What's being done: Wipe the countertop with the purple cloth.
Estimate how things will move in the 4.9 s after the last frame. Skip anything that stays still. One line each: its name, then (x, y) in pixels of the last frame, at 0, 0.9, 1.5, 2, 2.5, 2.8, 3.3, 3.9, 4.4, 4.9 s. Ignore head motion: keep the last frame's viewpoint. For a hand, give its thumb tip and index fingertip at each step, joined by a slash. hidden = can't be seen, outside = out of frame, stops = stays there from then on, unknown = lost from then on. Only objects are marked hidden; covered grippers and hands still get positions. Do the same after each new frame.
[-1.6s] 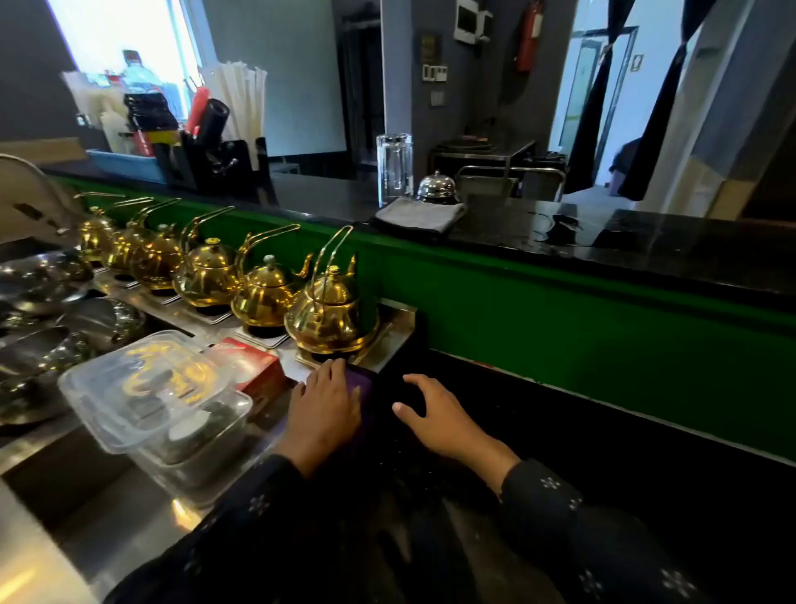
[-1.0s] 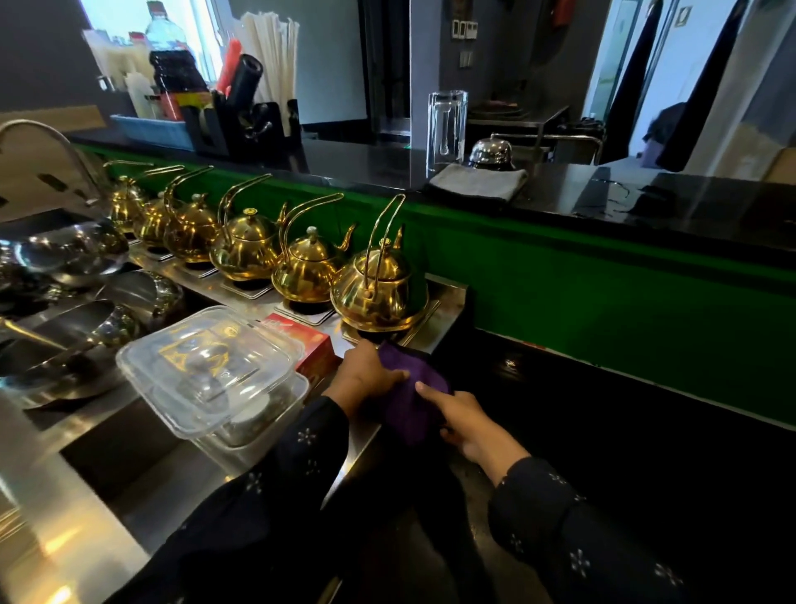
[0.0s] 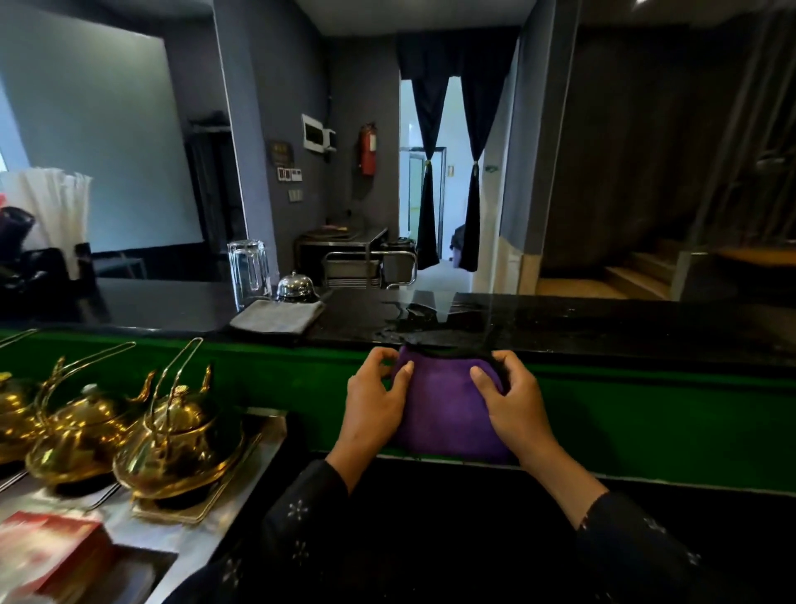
purple cloth: (448, 406) (420, 323) (427, 314) (401, 303) (395, 313) (396, 311) (447, 318) (408, 332) (424, 325) (404, 297)
left hand: (411, 364)/(406, 363) (395, 306)/(390, 305) (361, 311)/(354, 305) (353, 295)/(351, 300) (350, 285)/(348, 293) (351, 292)/(348, 293) (366, 311)/(359, 300) (364, 315)/(359, 303) (365, 307)/(350, 293) (360, 309)/(351, 299)
right hand: (472, 367)/(478, 360) (439, 305)/(444, 299) (391, 308)/(404, 299) (376, 302)/(380, 293) (354, 319)/(355, 306) (353, 311)/(363, 298) (407, 314)/(417, 301) (371, 331)/(373, 313) (392, 325)/(391, 310) (379, 295)/(383, 289)

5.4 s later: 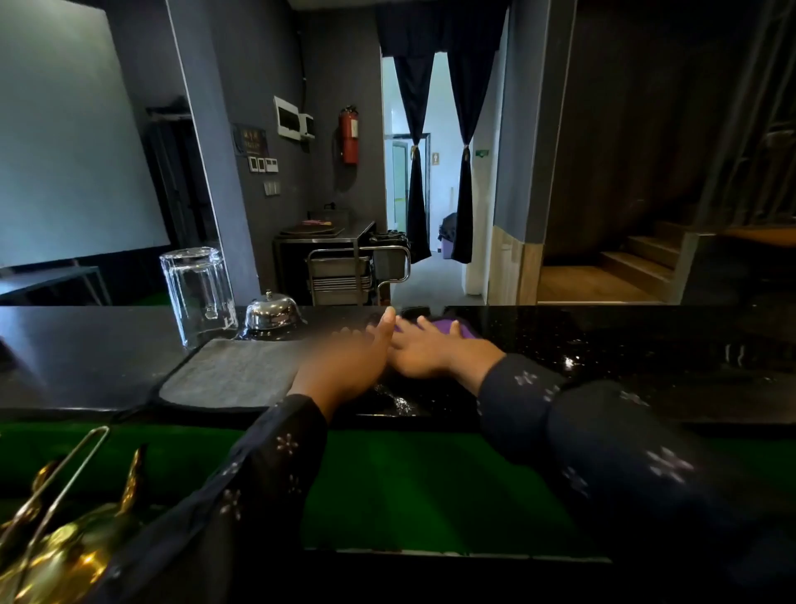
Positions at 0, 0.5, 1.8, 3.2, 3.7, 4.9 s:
purple cloth: (433, 336) (460, 351) (632, 390) (598, 323) (629, 339) (548, 392)
left hand: (399, 316)/(361, 322) (405, 319)/(362, 324) (489, 328)/(447, 323) (540, 351)/(502, 330) (539, 354)/(500, 331) (375, 358)/(351, 348)
right hand: (372, 349)/(369, 327) (405, 351)/(408, 326) (572, 385)/(556, 354) (556, 322)/(551, 306) (580, 337)/(571, 317) (483, 394)/(475, 356)

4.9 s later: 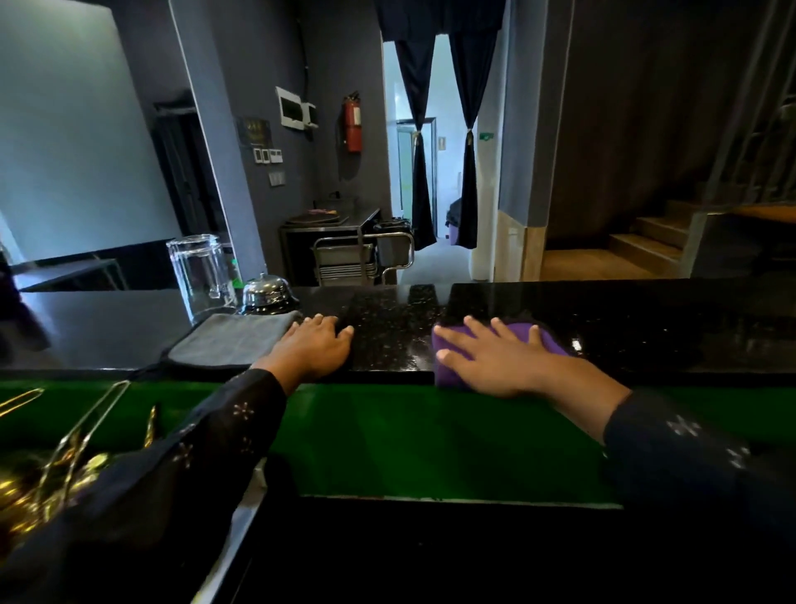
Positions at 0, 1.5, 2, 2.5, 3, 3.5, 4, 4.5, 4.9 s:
purple cloth: (495, 351) (408, 291) (380, 324) (395, 335) (386, 344) (451, 351) (616, 343) (682, 348) (691, 357)
left hand: (350, 326)/(333, 319) (327, 319)/(323, 305) (310, 280)/(311, 285) (318, 287)/(316, 296) (333, 316)/(326, 307) (338, 319)/(328, 305) (393, 317)/(387, 295) (537, 344)/(524, 321) (541, 346)/(521, 327)
right hand: (437, 353)/(436, 323) (368, 287)/(388, 274) (341, 325)/(338, 306) (340, 338)/(345, 314) (322, 345)/(336, 318) (387, 344)/(397, 316) (552, 332)/(551, 312) (617, 337)/(606, 315) (638, 350)/(612, 323)

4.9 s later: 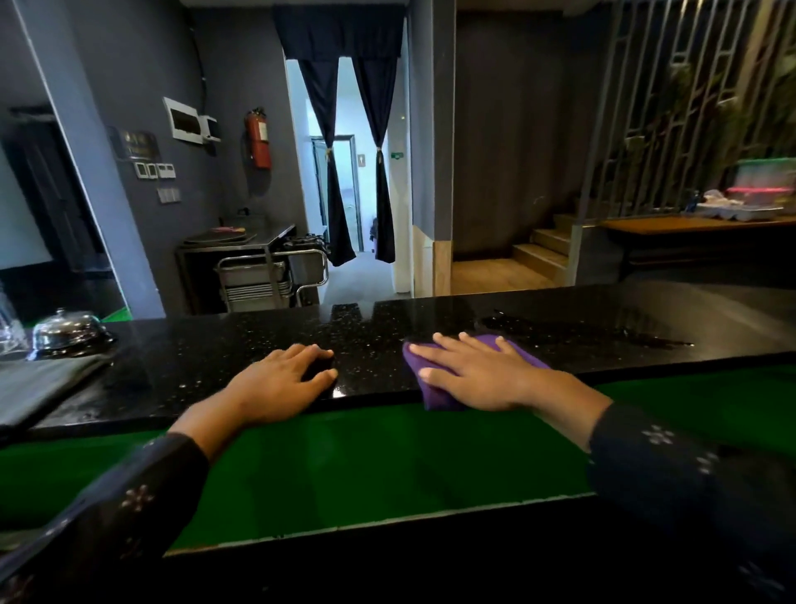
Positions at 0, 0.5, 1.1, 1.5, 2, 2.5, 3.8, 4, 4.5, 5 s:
purple cloth: (470, 369) (526, 332) (460, 304) (499, 326) (461, 350) (550, 350) (633, 341) (582, 314) (565, 294) (647, 323)
left hand: (336, 371)/(332, 352) (417, 335)/(396, 320) (412, 335)/(392, 319) (413, 334)/(389, 317) (404, 338)/(387, 325) (409, 334)/(388, 319) (534, 328)/(501, 313) (536, 326)/(503, 310) (530, 317)/(508, 309) (527, 316)/(506, 310)
right hand: (423, 367)/(414, 342) (484, 330)/(481, 312) (430, 303)/(432, 291) (456, 324)/(452, 307) (407, 348)/(407, 326) (491, 342)/(496, 322) (591, 339)/(572, 319) (538, 311)/(535, 297) (531, 292)/(529, 283) (614, 322)/(593, 306)

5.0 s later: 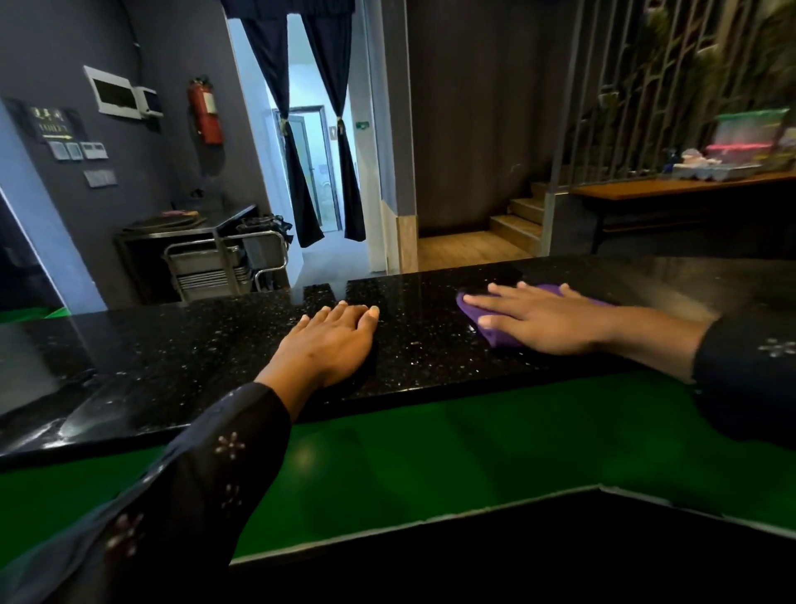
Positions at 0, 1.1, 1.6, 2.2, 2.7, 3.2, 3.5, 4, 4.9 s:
purple cloth: (525, 313) (461, 385) (325, 384) (182, 421) (353, 325) (346, 354) (515, 322) (519, 288) (546, 285)
left hand: (374, 310)/(367, 301) (310, 304)/(296, 293) (99, 375)/(98, 356) (88, 379)/(96, 353) (84, 377)/(93, 352) (289, 330)/(274, 315) (343, 323)/(319, 303) (379, 317)/(357, 296) (383, 317)/(359, 296)
right hand: (482, 313)/(469, 292) (400, 379)/(395, 339) (245, 387)/(259, 349) (90, 441)/(111, 386) (287, 319)/(315, 299) (270, 360)/(284, 327) (452, 314)/(461, 294) (476, 282)/(483, 268) (502, 281)/(506, 267)

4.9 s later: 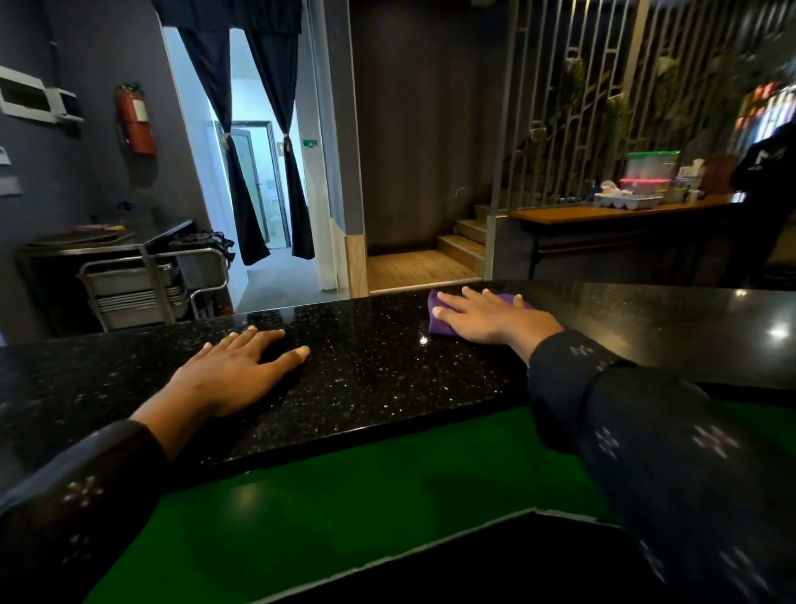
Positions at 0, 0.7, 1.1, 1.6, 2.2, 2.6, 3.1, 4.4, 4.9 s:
purple cloth: (476, 313) (470, 341) (452, 373) (342, 413) (160, 455) (146, 409) (224, 358) outside outside
left hand: (306, 353)/(285, 328) (306, 352)/(284, 329) (228, 345)/(208, 320) (83, 423)/(81, 387) (49, 412)/(76, 384) (5, 367)/(49, 386) outside outside outside
right hand: (433, 310)/(439, 294) (409, 336)/(416, 314) (389, 372)/(388, 340) (267, 421)/(269, 374) (27, 484)/(65, 416) outside/(67, 384) (147, 361)/(191, 332) outside outside

